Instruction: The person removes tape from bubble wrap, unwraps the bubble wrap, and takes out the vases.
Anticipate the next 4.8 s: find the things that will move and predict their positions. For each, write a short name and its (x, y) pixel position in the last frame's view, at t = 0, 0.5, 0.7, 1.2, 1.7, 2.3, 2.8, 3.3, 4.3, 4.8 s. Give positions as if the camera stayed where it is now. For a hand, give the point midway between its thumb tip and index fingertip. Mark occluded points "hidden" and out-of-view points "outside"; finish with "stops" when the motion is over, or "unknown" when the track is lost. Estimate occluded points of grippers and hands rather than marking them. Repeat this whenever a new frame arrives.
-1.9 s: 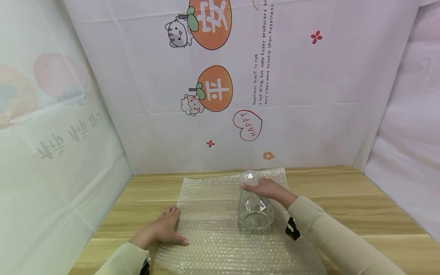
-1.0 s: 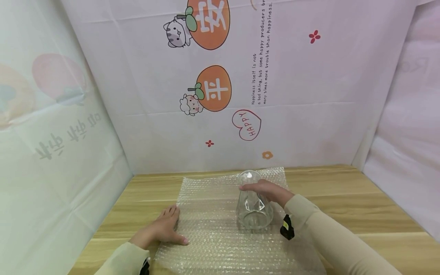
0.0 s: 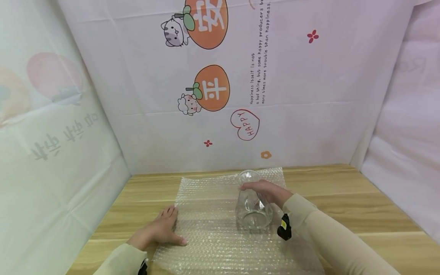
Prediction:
clear glass vase: (253, 202) (253, 201) (254, 197) (255, 184) (257, 177) (264, 170) (275, 165) (289, 164) (325, 166) (340, 168)
right hand: (253, 187) (253, 187) (252, 186) (255, 178) (261, 167) (266, 159) (277, 159) (293, 156) (328, 161) (343, 162)

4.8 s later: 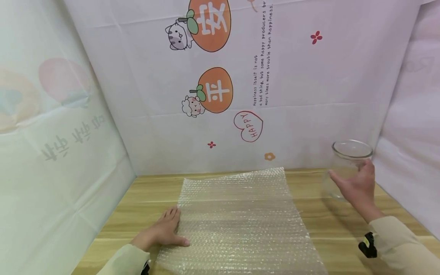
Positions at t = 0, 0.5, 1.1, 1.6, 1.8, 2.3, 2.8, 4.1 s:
clear glass vase: (345, 171) (363, 173) (377, 177) (379, 181) (379, 182) (379, 184) (380, 185) hidden
right hand: (348, 165) (366, 166) (379, 174) (382, 174) (383, 175) (383, 178) (383, 180) unknown

